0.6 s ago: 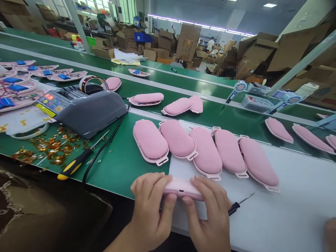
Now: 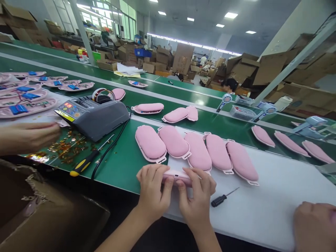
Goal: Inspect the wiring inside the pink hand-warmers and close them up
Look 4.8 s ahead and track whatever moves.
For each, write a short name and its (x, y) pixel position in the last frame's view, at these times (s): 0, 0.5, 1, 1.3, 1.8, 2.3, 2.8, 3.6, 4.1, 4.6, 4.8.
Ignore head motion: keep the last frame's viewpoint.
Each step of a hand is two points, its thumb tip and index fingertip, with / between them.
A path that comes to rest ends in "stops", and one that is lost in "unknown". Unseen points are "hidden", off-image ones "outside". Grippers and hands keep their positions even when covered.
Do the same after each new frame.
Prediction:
pink hand-warmer: (176, 176) (177, 174) (176, 176) (176, 174) (203, 139) (220, 129) (236, 120) stops
pink hand-warmer: (175, 115) (175, 115) (175, 115) (175, 115) (175, 115) (182, 111) (186, 157) (171, 179) (173, 180) stops
left hand: (167, 176)/(170, 170) (166, 174)/(170, 169) (167, 177)/(169, 168) (164, 177)/(169, 169) (199, 128)/(207, 124) (186, 112)/(181, 107) (189, 133)/(196, 136) (166, 155)/(179, 165) (168, 154)/(183, 168) (166, 153)/(182, 168) (165, 153)/(181, 167)
right hand: (181, 180)/(183, 170) (183, 174)/(182, 171) (181, 178)/(183, 170) (181, 182)/(183, 171) (211, 146)/(212, 134) unknown

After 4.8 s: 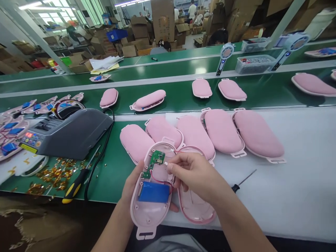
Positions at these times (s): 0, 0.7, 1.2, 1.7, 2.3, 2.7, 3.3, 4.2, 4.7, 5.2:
pink hand-warmer: (166, 188) (168, 189) (174, 189) (174, 189) (174, 189) (174, 193) (175, 193) (180, 187) (168, 187) (164, 196)
left hand: (146, 159)/(174, 167) (149, 168)/(174, 170) (164, 158)/(178, 158) (167, 154)/(173, 151) (159, 162)/(179, 174) (162, 166)/(177, 172) (158, 167)/(175, 165) (160, 170)/(171, 158) (149, 176)/(142, 151) (150, 179)/(162, 187)
right hand: (169, 168)/(167, 171) (175, 169)/(174, 176) (179, 162)/(177, 169) (174, 162)/(167, 154) (179, 163)/(175, 163) (177, 172)/(180, 179) (177, 170)/(178, 176) (207, 191)/(212, 167) (190, 201)/(184, 181) (179, 202)/(180, 181)

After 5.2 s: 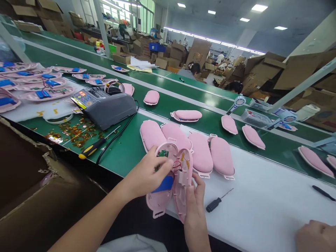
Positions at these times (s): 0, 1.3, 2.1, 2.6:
left hand: (170, 162)/(173, 173) (169, 162)/(179, 150) (172, 163)/(175, 142) (171, 163)/(172, 149)
right hand: (191, 182)/(189, 173) (184, 192)/(188, 175) (181, 178)/(183, 165) (180, 173)/(180, 164)

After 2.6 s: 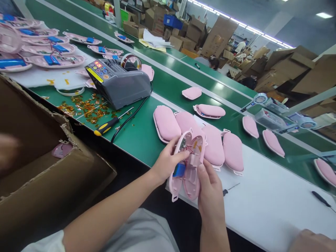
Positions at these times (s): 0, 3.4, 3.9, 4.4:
pink hand-warmer: (186, 165) (206, 211) (202, 202) (188, 185)
right hand: (199, 162)/(196, 153) (241, 161)/(215, 183) (217, 209)/(197, 214) (208, 183)/(204, 167)

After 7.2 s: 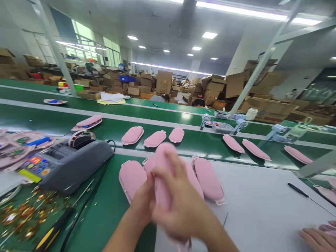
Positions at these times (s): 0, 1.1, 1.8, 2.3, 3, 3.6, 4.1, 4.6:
pink hand-warmer: (168, 185) (166, 235) (169, 229) (166, 234) (175, 233) (175, 238) (178, 238) (179, 238)
left hand: (148, 172)/(169, 174) (146, 195)/(168, 203) (151, 196)/(177, 203) (152, 201)/(174, 208) (165, 198)/(181, 195) (159, 193)/(179, 213) (168, 199)/(180, 200) (170, 198)/(182, 197)
right hand: (156, 197)/(151, 167) (167, 228)/(160, 235) (173, 207)/(169, 209) (174, 210)/(167, 213) (170, 210)/(175, 220) (172, 207)/(169, 218) (177, 212)/(174, 222) (175, 210)/(173, 223)

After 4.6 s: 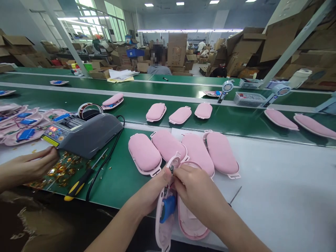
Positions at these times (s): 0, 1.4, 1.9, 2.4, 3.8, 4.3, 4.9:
pink hand-warmer: (177, 202) (176, 196) (175, 197) (175, 197) (179, 201) (170, 197) (169, 204)
small black screwdriver: (232, 201) (202, 204) (191, 204) (203, 220) (233, 193) stops
left hand: (171, 166)/(186, 166) (173, 179)/(173, 160) (168, 180)/(172, 159) (170, 179)/(172, 161) (176, 181)/(170, 162) (164, 185)/(155, 165) (161, 195)/(172, 180)
right hand: (179, 178)/(176, 188) (195, 195)/(190, 196) (185, 193)/(181, 192) (194, 203)/(189, 204) (218, 202)/(215, 185) (186, 206)/(188, 190) (179, 207)/(183, 185)

